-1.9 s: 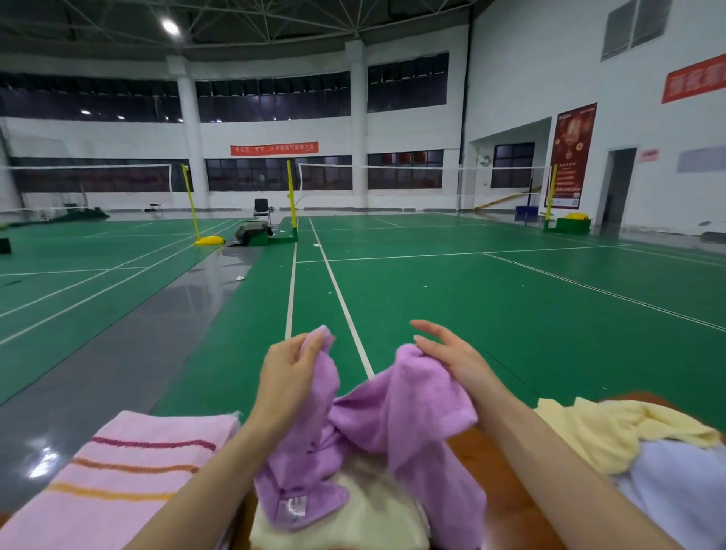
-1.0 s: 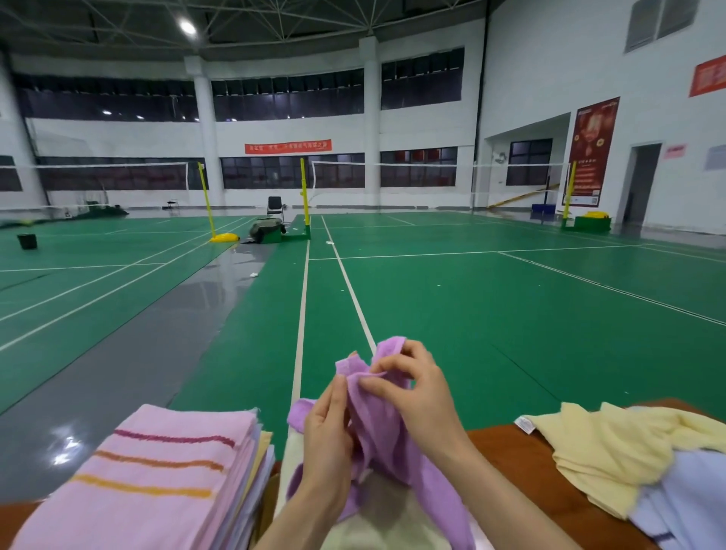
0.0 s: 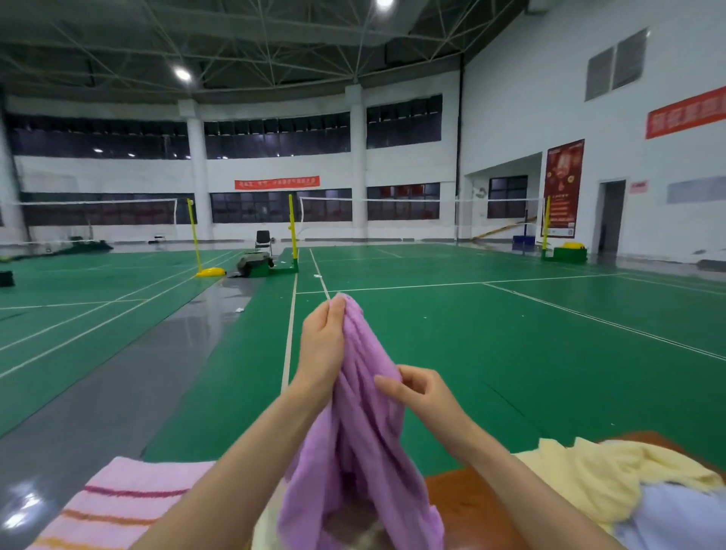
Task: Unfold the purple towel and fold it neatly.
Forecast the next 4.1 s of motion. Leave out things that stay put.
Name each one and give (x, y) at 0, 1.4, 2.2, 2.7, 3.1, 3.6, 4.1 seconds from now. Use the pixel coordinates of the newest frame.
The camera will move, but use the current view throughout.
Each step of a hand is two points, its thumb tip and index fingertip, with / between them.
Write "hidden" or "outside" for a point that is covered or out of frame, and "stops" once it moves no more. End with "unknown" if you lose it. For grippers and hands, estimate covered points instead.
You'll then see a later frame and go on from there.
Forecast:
purple towel: (361, 437) (348, 339) (370, 385) (367, 376) (402, 371) (403, 359) (353, 319)
left hand: (340, 294)/(354, 312) (177, 173)/(197, 190) (323, 226)/(353, 246) (358, 230)/(332, 192) (349, 295)/(355, 308) (362, 284)/(368, 278) (316, 221)/(313, 214)
right hand: (372, 383)/(379, 400) (474, 227)/(483, 224) (368, 211)/(381, 234) (373, 220)/(376, 217) (402, 206)/(390, 200) (425, 212)/(416, 209) (419, 225)/(412, 224)

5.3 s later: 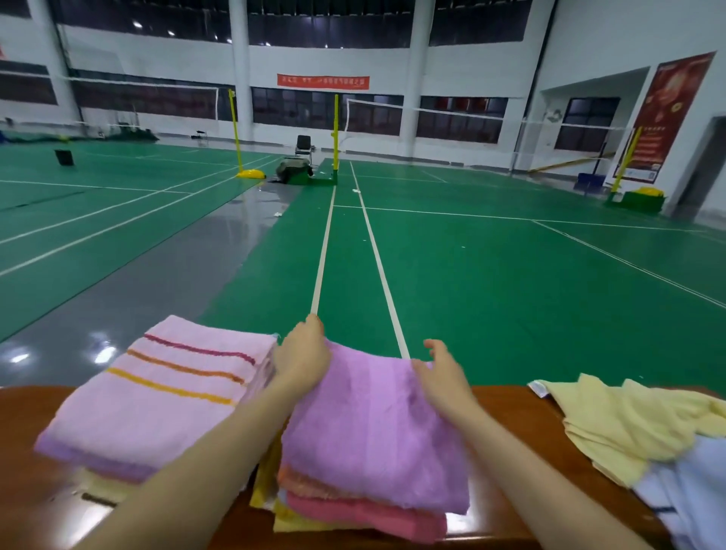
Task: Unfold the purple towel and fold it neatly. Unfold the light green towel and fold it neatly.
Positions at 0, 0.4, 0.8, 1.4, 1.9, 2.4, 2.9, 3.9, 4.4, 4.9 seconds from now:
purple towel: (377, 425) (368, 441) stops
light green striped towel: hidden hidden outside outside outside outside outside (723, 474) (640, 429) (651, 437)
yellow towel: (624, 420) (624, 420) (624, 420) (624, 420) (624, 420) (624, 420) (642, 435) (532, 424) (507, 419) (533, 425)
light blue towel: (694, 488) (694, 488) (694, 488) (694, 488) (694, 488) (694, 488) (716, 486) (626, 487) (635, 541) (635, 541)
left hand: (315, 341)/(317, 330) (378, 381)/(374, 348) (376, 381)/(376, 350) (378, 381)/(381, 352) (564, 420)/(573, 402) (620, 474)/(624, 443) (561, 477)/(553, 466) (553, 461)/(531, 426) (588, 481)/(524, 420) (585, 461)/(525, 376)
right hand: (416, 361)/(423, 344) (391, 377)/(389, 358) (395, 380)/(395, 359) (396, 381)/(398, 359) (596, 446)/(617, 431) (670, 458)/(707, 438) (645, 480)/(658, 471) (695, 457)/outside (539, 392)/(531, 391) (587, 351)/(579, 339)

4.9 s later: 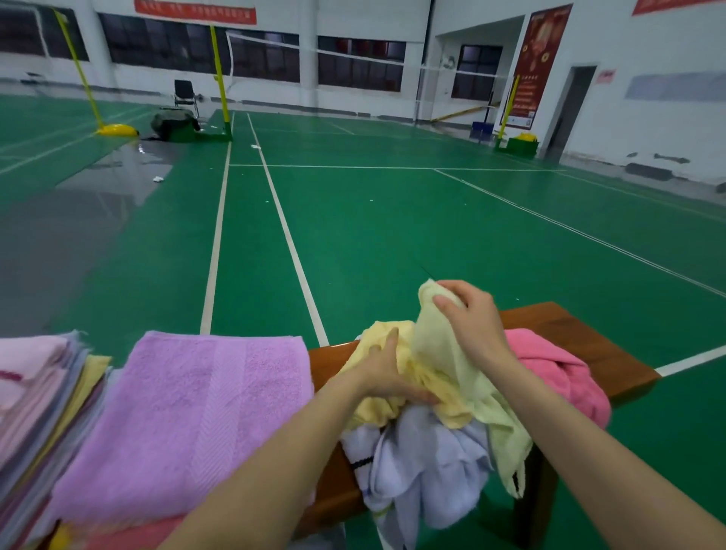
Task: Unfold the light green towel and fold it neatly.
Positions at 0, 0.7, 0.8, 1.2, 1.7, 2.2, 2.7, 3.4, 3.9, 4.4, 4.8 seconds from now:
light green striped towel: (465, 374) (191, 482) (187, 473) (187, 464) (139, 497) (178, 463) (199, 459) (191, 452) (241, 435) (136, 455) outside
yellow towel: (391, 374) (371, 401) (366, 408) (326, 461) stops
left hand: (438, 398)/(393, 325) (183, 268)/(181, 262) (133, 282)/(141, 282) (56, 341)/(68, 338) (142, 443)/(136, 376) (45, 409)/(55, 421) (259, 425)/(270, 384) (226, 370)/(229, 373) (214, 371)/(226, 366) (187, 291)/(231, 296) (176, 267)/(235, 295)
right hand: (437, 292)/(432, 281) (230, 233)/(218, 219) (234, 298)/(238, 287) (253, 383)/(264, 347) (128, 480)/(142, 407) (217, 393)/(195, 393) (262, 392)/(262, 394) (354, 401)/(347, 380) (475, 370)/(478, 392) (355, 294)/(335, 283) (200, 325)/(197, 277)

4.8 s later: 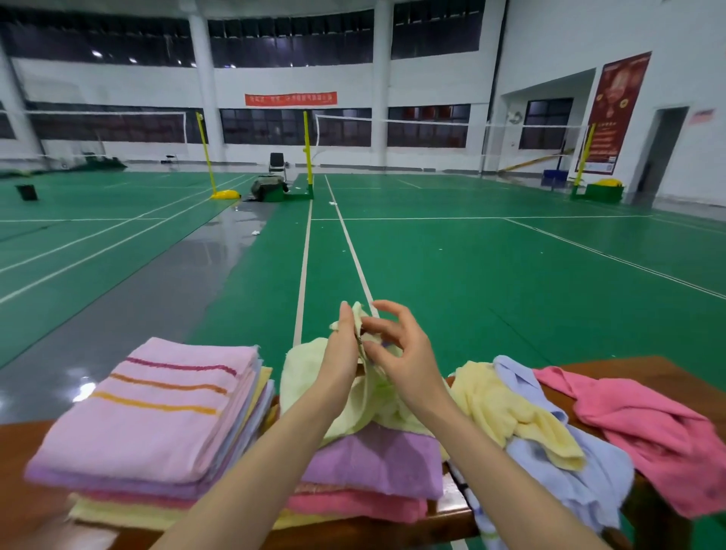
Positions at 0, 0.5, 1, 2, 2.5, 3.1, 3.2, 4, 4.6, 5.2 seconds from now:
light green striped towel: (361, 391) (362, 389) (382, 331) (366, 327) (358, 316) (358, 324) (359, 328) (388, 214) (383, 206) (400, 243)
left hand: (346, 301)/(385, 323) (363, 304)/(387, 327) (363, 220)/(354, 197) (258, 230)/(279, 225) (236, 237)/(254, 233) (247, 263)/(245, 271) (242, 265)/(242, 272) (242, 64)/(236, 60) (239, 51)/(238, 45) (262, 96)/(264, 105)
right hand: (365, 342)/(366, 308) (366, 343)/(365, 305) (425, 346)/(434, 344) (512, 346)/(471, 374) (492, 327)/(503, 318) (505, 316)/(527, 309) (503, 312)/(535, 308) (532, 67)/(521, 77) (548, 15)/(546, 26) (557, 24)/(557, 42)

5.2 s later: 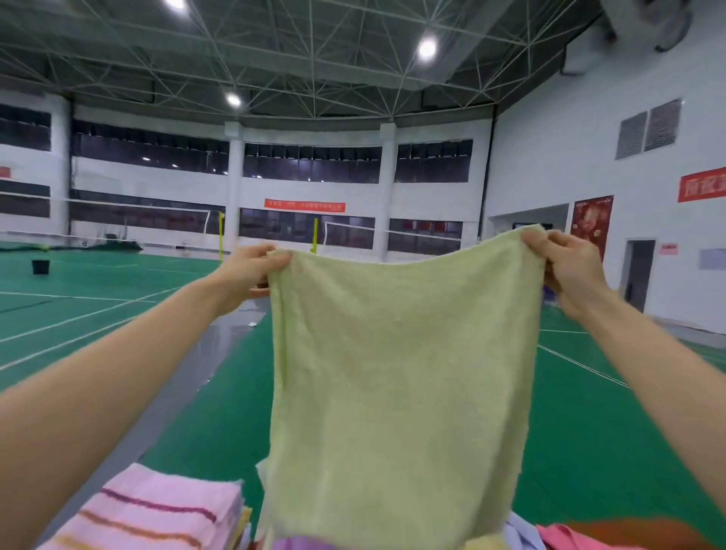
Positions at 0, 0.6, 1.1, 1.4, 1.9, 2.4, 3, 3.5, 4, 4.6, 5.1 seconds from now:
light green striped towel: (399, 391) (398, 385) (411, 400) (411, 417) (376, 341) (368, 414) (373, 400) outside outside outside outside
left hand: (293, 256)/(293, 265) (378, 257)/(385, 264) (402, 289)/(394, 246) (368, 323)/(370, 317) (361, 249)/(351, 235) (336, 262)/(329, 241) (338, 287)/(329, 270) (313, 468)/(317, 449) (298, 495)/(304, 478) (351, 516)/(356, 484) (352, 519)/(355, 485)
right hand: (523, 232)/(524, 244) (423, 240)/(426, 269) (430, 248)/(429, 259) (439, 258)/(435, 266) (449, 241)/(446, 242) (429, 257)/(431, 267) (449, 282)/(444, 288) (456, 484)/(438, 476) (401, 501)/(410, 525) (377, 529)/(374, 500) (378, 531)/(385, 504)

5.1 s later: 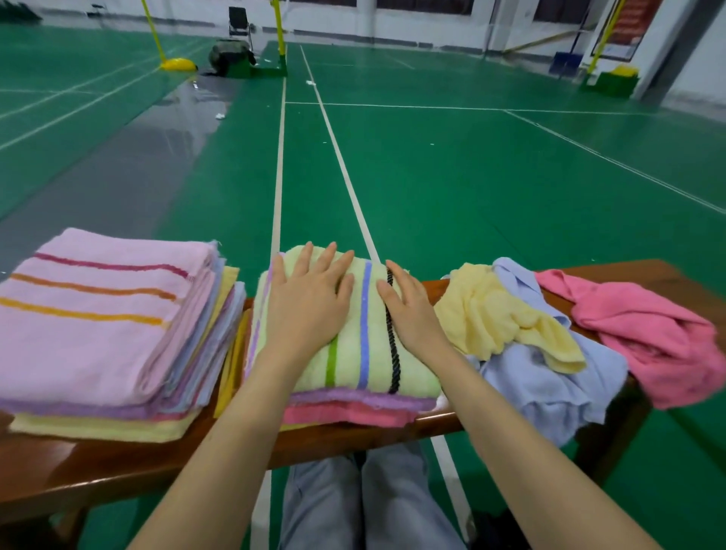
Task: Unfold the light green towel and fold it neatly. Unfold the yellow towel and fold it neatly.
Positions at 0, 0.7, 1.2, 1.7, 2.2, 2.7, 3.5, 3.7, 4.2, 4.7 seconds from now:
yellow towel: (493, 318) (493, 318) (501, 309) (507, 310) (556, 57) (275, 180) (324, 307) (329, 308) (327, 295) (332, 317)
left hand: (350, 268)/(350, 239) (338, 268)/(340, 242) (506, 338)/(505, 293) (493, 290)/(496, 295) outside (151, 10)/(163, 40) (336, 264)/(330, 248) (359, 296)/(336, 255) (290, 223)/(291, 262) (378, 284)/(383, 228)
right hand: (379, 278)/(385, 257) (398, 277)/(401, 252) (550, 312)/(545, 300) (533, 306)/(541, 330) outside outside (303, 280)/(310, 240) (354, 245)/(341, 249) (353, 240)/(344, 250) (353, 251)/(333, 258)

